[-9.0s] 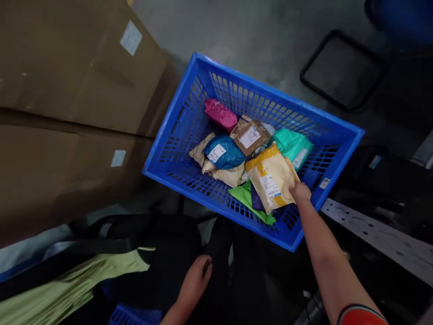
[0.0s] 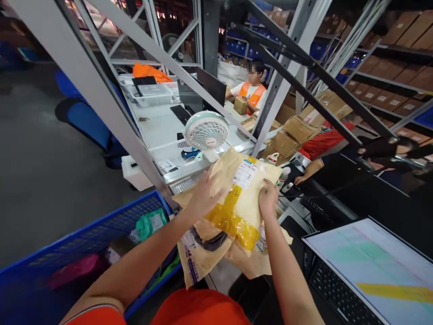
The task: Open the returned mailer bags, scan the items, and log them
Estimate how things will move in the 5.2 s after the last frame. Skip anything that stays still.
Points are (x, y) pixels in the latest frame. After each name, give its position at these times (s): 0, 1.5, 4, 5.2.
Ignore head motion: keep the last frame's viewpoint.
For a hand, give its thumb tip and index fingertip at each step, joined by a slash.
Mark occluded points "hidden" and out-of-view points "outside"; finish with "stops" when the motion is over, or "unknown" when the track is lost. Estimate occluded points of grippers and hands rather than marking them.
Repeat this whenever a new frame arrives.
padded envelope with yellow tape: (245, 200) (239, 215) hidden hidden
bunch of beige mailers: (206, 239) (196, 229) hidden hidden
purple plastic mailer: hidden (125, 269) hidden (145, 271)
lime green plastic mailer: (168, 265) (168, 265) (168, 265) outside
left hand: (223, 189)/(221, 173) (160, 285)/(165, 265) unknown
right hand: (266, 188)/(266, 179) (228, 252)/(252, 236) unknown

